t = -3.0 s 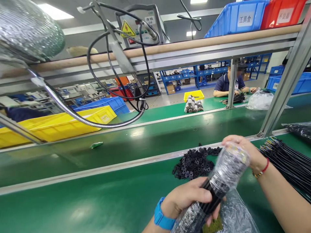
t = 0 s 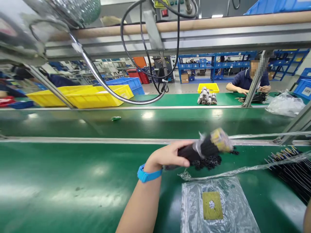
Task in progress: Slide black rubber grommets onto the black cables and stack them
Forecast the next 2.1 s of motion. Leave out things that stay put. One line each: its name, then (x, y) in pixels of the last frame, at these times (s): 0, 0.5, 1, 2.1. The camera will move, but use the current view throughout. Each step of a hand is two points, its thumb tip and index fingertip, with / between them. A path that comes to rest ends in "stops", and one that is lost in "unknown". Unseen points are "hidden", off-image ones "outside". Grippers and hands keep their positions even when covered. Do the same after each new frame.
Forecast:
bundle of black cables: (198, 151) (181, 137) (194, 142) (170, 146)
clear plastic wrap strip: hidden hidden (239, 155) (246, 153)
clear plastic wrap strip: (171, 166) (171, 157) (205, 152) (198, 161)
left hand: (194, 165)/(199, 150) (183, 138)/(185, 136) (184, 129)/(194, 132) (153, 135)/(162, 131)

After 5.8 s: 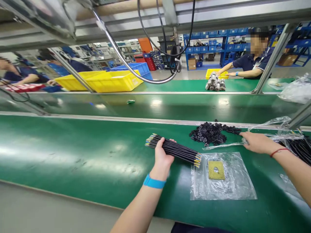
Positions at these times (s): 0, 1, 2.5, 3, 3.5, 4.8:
bundle of black cables: (174, 150) (224, 149) (220, 139) stops
clear plastic wrap strip: (265, 133) (254, 137) (234, 118) (235, 118) (225, 127) (222, 120)
left hand: (166, 139)/(167, 141) (213, 140)/(216, 139) (219, 105)/(218, 113) (244, 133)/(239, 131) (232, 125)/(240, 131) (188, 105)/(186, 101)
right hand: (247, 143)/(243, 138) (234, 157)/(229, 148) (240, 113)/(239, 104) (238, 111)/(242, 108) (222, 125)/(219, 122) (225, 108)/(218, 117)

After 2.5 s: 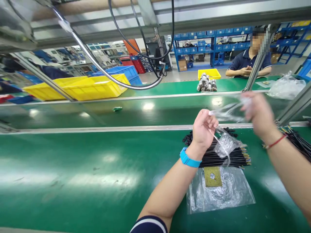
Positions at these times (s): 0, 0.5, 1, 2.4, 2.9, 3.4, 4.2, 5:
clear plastic wrap strip: (226, 123) (228, 121) (218, 132) (215, 125) hidden hidden hidden hidden
left hand: (210, 110)/(209, 119) (238, 136)/(233, 134) (225, 129)/(234, 134) (176, 112)/(175, 107) (152, 106)/(141, 98) unknown
right hand: (232, 117)/(231, 107) (230, 113)/(233, 110) (215, 131)/(212, 128) (217, 112)/(210, 122) unknown

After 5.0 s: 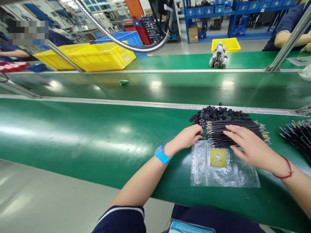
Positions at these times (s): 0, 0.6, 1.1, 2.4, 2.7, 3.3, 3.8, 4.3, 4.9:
black cable with colored wire ends: hidden (253, 155) (263, 170) (257, 162) (254, 163) (253, 169) (254, 165) (306, 150) hidden
black rubber grommet: hidden (194, 123) (200, 127) (222, 149) (225, 151) (229, 162) (230, 158) (275, 133) hidden
left hand: (201, 137)/(203, 136) (195, 126)/(196, 125) (203, 129)/(203, 126) (225, 153)/(225, 149) (227, 155)/(223, 151) (230, 166)/(227, 164) (232, 161)/(227, 159) (210, 138)/(211, 132) (193, 127)/(194, 125)
right hand: (233, 146)/(224, 133) (250, 156)/(241, 147) (242, 165)/(229, 161) (239, 158)/(234, 156) (236, 161)/(231, 158) (234, 165)/(235, 174) (236, 163)/(235, 164) (281, 142)/(276, 138) (258, 147)/(255, 145)

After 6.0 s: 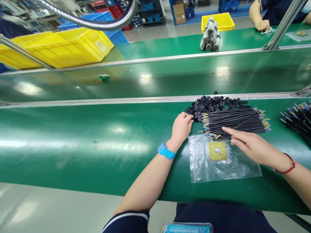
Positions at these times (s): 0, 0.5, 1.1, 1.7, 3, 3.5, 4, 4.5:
black cable with colored wire ends: (250, 142) (255, 150) (253, 148) (255, 148) (250, 154) hidden hidden hidden
black rubber grommet: (191, 117) (204, 127) (216, 137) (217, 141) (226, 151) hidden hidden hidden
left hand: (191, 120)/(193, 119) (203, 129)/(206, 126) (218, 140)/(216, 137) (221, 144)/(216, 140) (228, 156)/(226, 153) (187, 118)/(188, 114) (190, 122)/(192, 121) (194, 128)/(196, 131)
right hand: (233, 140)/(222, 130) (237, 149)/(228, 148) (240, 146)/(230, 143) (237, 149)/(230, 146) (230, 154)/(227, 156) unknown

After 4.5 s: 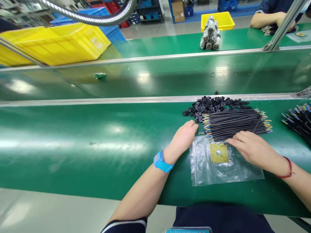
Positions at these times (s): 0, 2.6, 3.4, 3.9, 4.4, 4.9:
black cable with colored wire ends: hidden hidden hidden outside outside (262, 156)
black rubber grommet: hidden hidden (277, 96) (245, 104) (246, 106) (208, 123)
left hand: (194, 130)/(197, 132) (229, 117)/(232, 117) (269, 95)/(273, 97) (240, 104)/(243, 106) (244, 105)/(248, 109) (211, 120)/(211, 121)

